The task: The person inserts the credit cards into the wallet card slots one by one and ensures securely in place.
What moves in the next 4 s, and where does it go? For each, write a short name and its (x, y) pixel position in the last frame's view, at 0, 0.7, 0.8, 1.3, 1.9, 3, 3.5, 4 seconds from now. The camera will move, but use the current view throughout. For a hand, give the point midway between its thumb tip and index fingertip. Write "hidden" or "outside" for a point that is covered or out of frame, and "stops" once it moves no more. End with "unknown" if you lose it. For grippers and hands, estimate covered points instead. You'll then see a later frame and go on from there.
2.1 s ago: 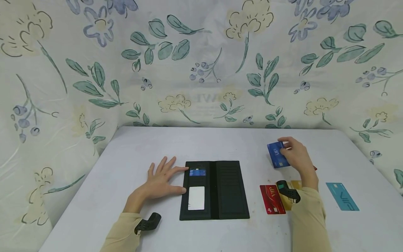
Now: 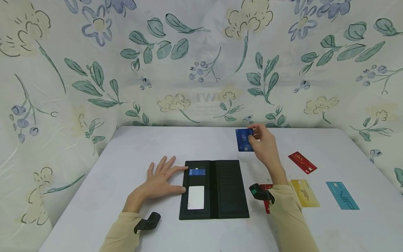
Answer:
dark blue VIP card: (245, 140) (220, 145) (216, 147) (204, 155) (197, 165) stops
right hand: (239, 132) (214, 137) (210, 139) (198, 146) (192, 155) stops

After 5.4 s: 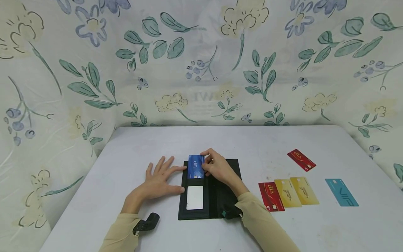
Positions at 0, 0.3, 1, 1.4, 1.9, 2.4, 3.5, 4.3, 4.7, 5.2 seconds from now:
dark blue VIP card: (196, 167) (196, 167) (195, 172) (195, 173) stops
right hand: (191, 159) (191, 160) (191, 168) (191, 171) (191, 173) (191, 175) (187, 168) (224, 136) (244, 132) (265, 130)

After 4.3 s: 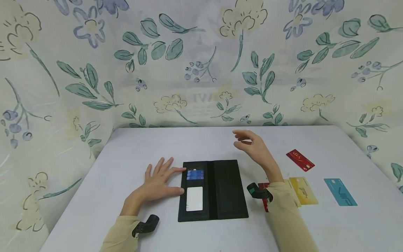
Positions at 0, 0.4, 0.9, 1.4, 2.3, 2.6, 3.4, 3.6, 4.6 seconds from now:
right hand: (224, 137) (243, 133) (264, 130) (282, 131) (287, 153) (286, 155) (286, 155) (286, 154) (286, 150)

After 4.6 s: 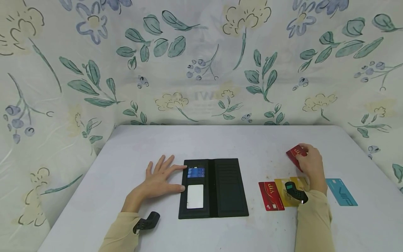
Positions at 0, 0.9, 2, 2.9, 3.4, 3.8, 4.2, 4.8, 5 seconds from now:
red VIP card: (298, 157) (291, 150) (278, 141) (249, 138) (230, 141) (218, 146) (207, 152) (197, 163) (197, 164)
right hand: (288, 149) (280, 139) (270, 131) (240, 130) (222, 133) (210, 138) (200, 144) (189, 154) (189, 155)

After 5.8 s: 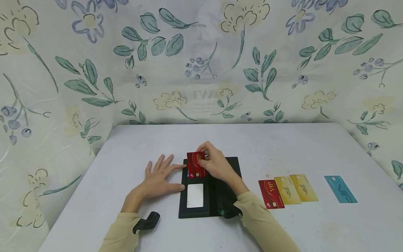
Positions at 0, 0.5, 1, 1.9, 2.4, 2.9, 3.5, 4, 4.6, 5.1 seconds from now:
red VIP card: (196, 165) (208, 151) (222, 146) (227, 150) (227, 152) (226, 151) (225, 152) (226, 155) (225, 159) (225, 161)
right hand: (188, 155) (201, 144) (215, 139) (219, 143) (218, 143) (219, 145) (218, 145) (218, 150) (217, 154) (214, 156)

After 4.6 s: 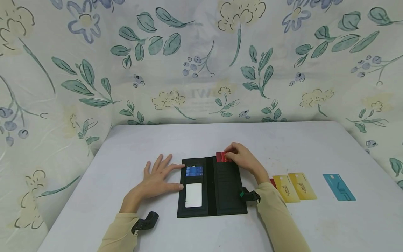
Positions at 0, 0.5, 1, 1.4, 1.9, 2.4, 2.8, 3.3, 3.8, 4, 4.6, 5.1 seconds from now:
red VIP card: (272, 188) (272, 188) (272, 188) (272, 188) (272, 188) (272, 188) (272, 188) (272, 188) (272, 188) (270, 183) (267, 175) (264, 172)
right hand: (215, 153) (212, 155) (213, 158) (212, 159) (213, 162) (224, 168) (236, 177) (249, 185) (252, 186) (252, 186) (249, 176) (248, 168)

